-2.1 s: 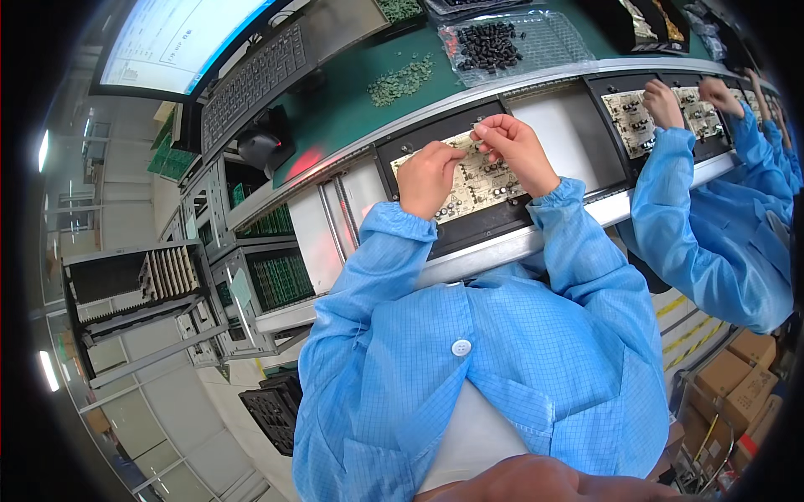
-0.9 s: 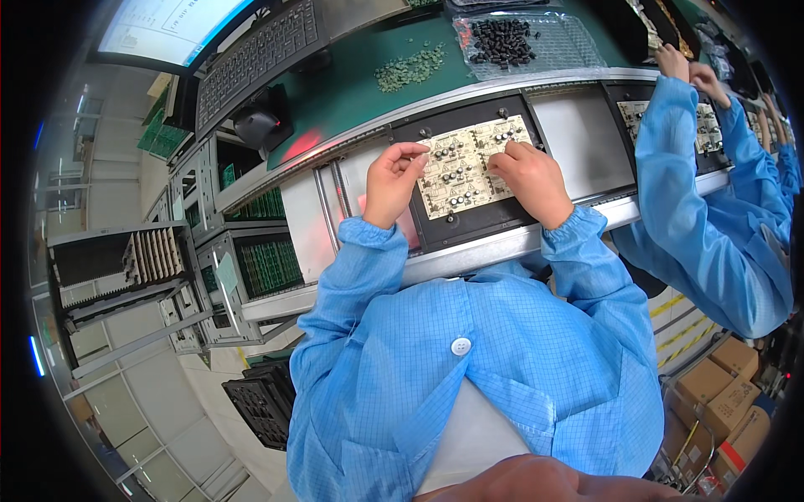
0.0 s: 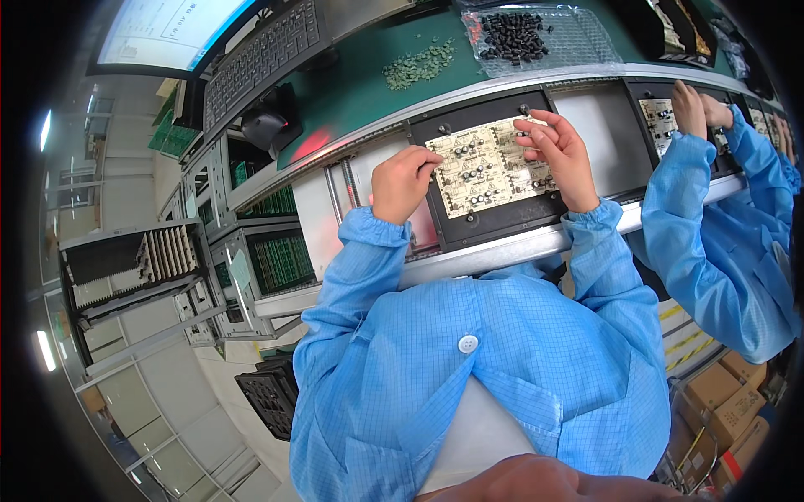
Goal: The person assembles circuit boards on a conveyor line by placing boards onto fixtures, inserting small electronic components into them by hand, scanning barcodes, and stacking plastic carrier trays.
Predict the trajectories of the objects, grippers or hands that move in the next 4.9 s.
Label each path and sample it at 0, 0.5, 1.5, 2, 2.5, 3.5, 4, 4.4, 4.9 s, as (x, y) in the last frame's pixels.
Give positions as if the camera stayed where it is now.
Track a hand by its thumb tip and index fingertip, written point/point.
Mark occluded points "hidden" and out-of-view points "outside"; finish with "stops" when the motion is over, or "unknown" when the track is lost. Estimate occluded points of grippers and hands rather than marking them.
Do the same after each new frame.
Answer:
left hand: (434, 164)/(438, 160) (437, 157)/(442, 152) (394, 93)/(391, 87) (445, 182)/(444, 175) (446, 187)/(444, 180) (457, 183)/(462, 181) (419, 98)/(415, 93) (399, 89)/(396, 85) (378, 84)/(376, 76)
right hand: (536, 128)/(524, 115) (545, 124)/(532, 111) (511, 147)/(511, 139) (537, 190)/(541, 186) (537, 195)/(539, 189) (525, 179)/(530, 176) (527, 177)/(529, 173) (511, 176)/(517, 174) (505, 171)/(510, 170)

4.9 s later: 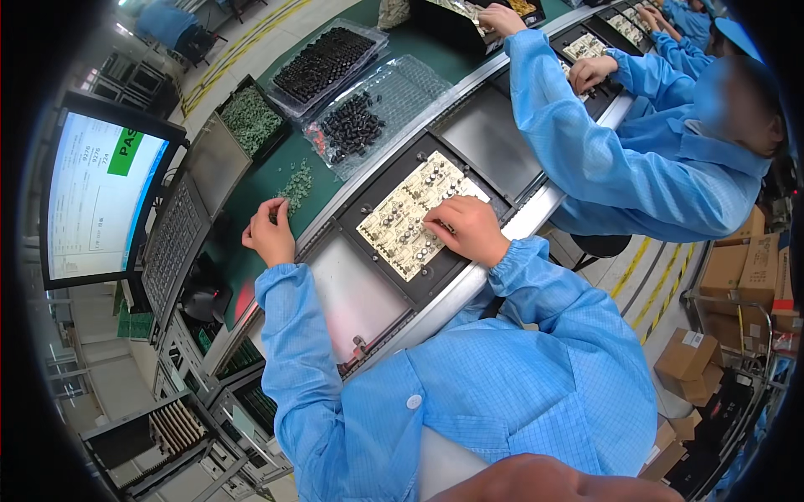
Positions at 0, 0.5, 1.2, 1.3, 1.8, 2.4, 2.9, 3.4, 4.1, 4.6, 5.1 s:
black carrier tray: hidden hidden hidden outside outside outside (270, 377) (273, 366) (297, 345) (287, 359) (299, 348)
left hand: (285, 205)/(280, 199) (357, 253)/(355, 248) (407, 271)/(412, 268) (405, 271)/(410, 267) (277, 425)/(263, 428) (304, 499)/outside (333, 364)/(330, 340) (349, 364)/(308, 343) (294, 370)/(277, 361) (292, 374)/(272, 366) (177, 445)/(186, 442)
right hand: (429, 226)/(432, 222) (428, 224)/(430, 219) (424, 224)/(425, 220) (424, 221)/(424, 217) (405, 234)/(404, 227) outside outside (360, 349)/(352, 344) (365, 305)/(359, 285) (363, 310)/(348, 290) (368, 293)/(361, 268)

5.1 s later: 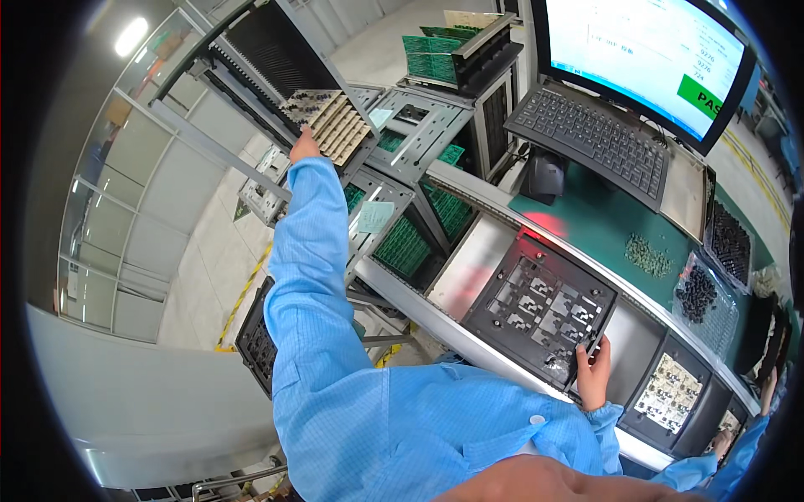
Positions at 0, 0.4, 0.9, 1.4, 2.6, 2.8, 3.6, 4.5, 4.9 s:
cream circuit board: (310, 108) (328, 112) (489, 210) (509, 206) (500, 212) (550, 296) (569, 319) stops
left hand: (305, 128)/(310, 139) (329, 133)/(331, 129) (490, 255)/(488, 216) (521, 238)/(516, 209) (532, 252)/(524, 219) (552, 348)/(556, 317) (503, 323)/(513, 311) (519, 289)/(531, 265) (524, 285)/(538, 267)
right hand: (580, 349)/(595, 333) (581, 346)/(598, 330) (583, 343)/(597, 327) (588, 345)/(615, 328) (591, 344)/(594, 337) (581, 340)/(586, 319) (603, 345)/(615, 324) (570, 365)/(577, 368) (598, 348)/(605, 345)

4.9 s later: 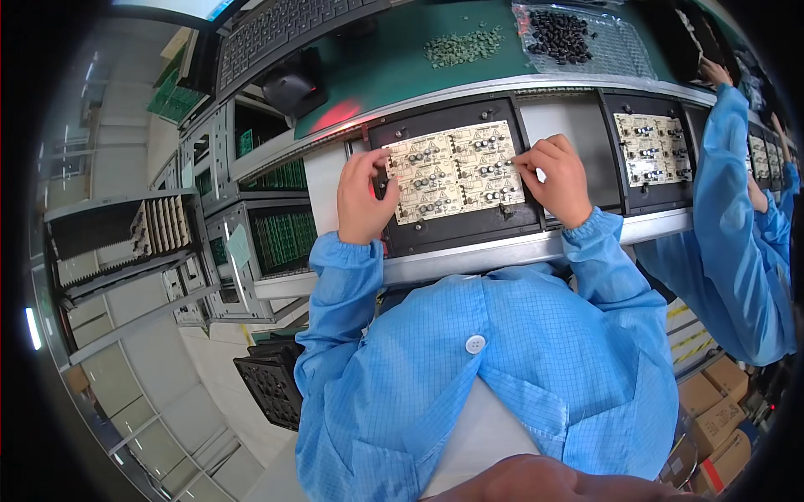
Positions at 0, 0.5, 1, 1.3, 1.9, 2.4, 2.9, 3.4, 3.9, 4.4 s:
left hand: (390, 177)/(385, 151) (403, 143)/(404, 137) (443, 66)/(426, 51) (427, 60)/(422, 54) (392, 58)/(401, 58) (444, 155)/(447, 148) (448, 162)/(452, 158) (429, 155)/(432, 144) (447, 184)/(448, 174) (464, 207)/(468, 204)
right hand: (520, 165)/(524, 158) (507, 129)/(496, 113) (462, 72)/(463, 60) (465, 59)/(471, 56) (525, 97)/(514, 97) (516, 106)/(504, 106) (506, 116)/(498, 109) (468, 181)/(473, 176) (471, 181)/(470, 173) (499, 152)/(490, 139)

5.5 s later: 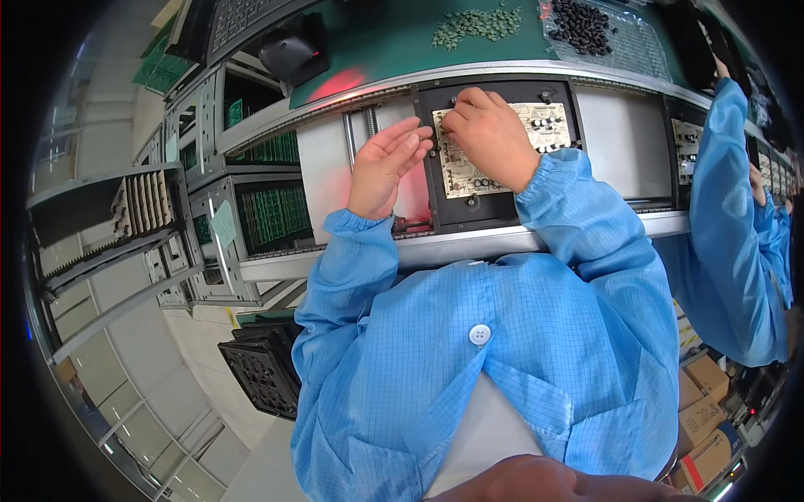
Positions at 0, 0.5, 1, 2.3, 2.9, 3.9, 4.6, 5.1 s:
left hand: (413, 138)/(414, 120) (419, 137)/(420, 131) (438, 144)/(439, 140) (459, 161)/(464, 156) (471, 74)/(467, 49) (326, 216)/(320, 207) (279, 292)/(273, 288) (286, 348)/(262, 353)
right hand: (452, 135)/(453, 125) (462, 134)/(463, 128) (469, 149)/(474, 142) (490, 139)/(488, 131) (493, 167)/(497, 163) (501, 179)/(502, 177) (505, 169)/(505, 167) (510, 146)/(509, 133)

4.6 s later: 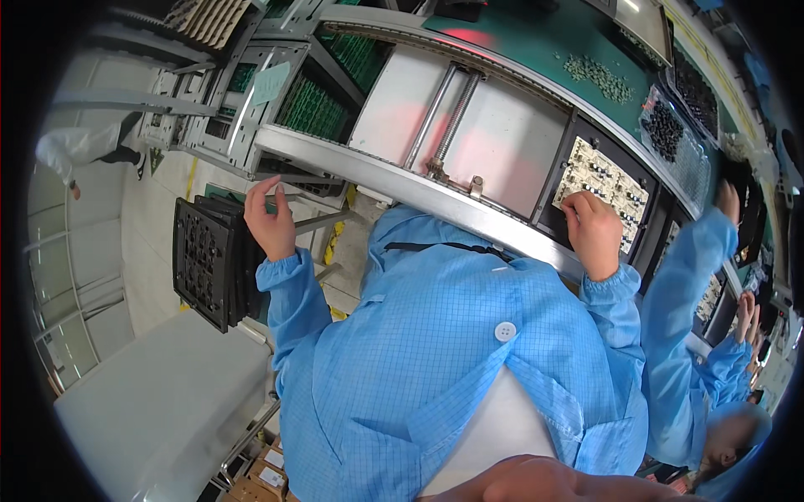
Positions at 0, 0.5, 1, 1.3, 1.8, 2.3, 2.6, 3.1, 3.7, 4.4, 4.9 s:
black carrier tray: (202, 264) (200, 271) (350, 112) (463, 117) (495, 138) stops
cream circuit board: hidden hidden hidden (196, 5) (196, 5) (163, 35) (338, 6) outside outside (550, 136) (593, 133)
left hand: (280, 187)/(277, 178) (242, 251)/(216, 242) (369, 169)/(370, 130) (471, 186)/(494, 150) (370, 91)/(361, 66) (232, 61)/(235, 60) (337, 73)/(339, 48) (418, 64)/(409, 40) (435, 61)/(427, 40) (491, 214)/(504, 197) (460, 162)/(473, 146)
right hand: (569, 207)/(572, 206) (582, 193)/(588, 183) (505, 199)/(508, 170) (502, 202)/(505, 189) (512, 212)/(514, 203) (528, 214)/(536, 217) (533, 210)/(540, 216) (529, 206)/(537, 211) (527, 203)/(534, 209) (562, 176)/(568, 155) (553, 172)/(566, 160)

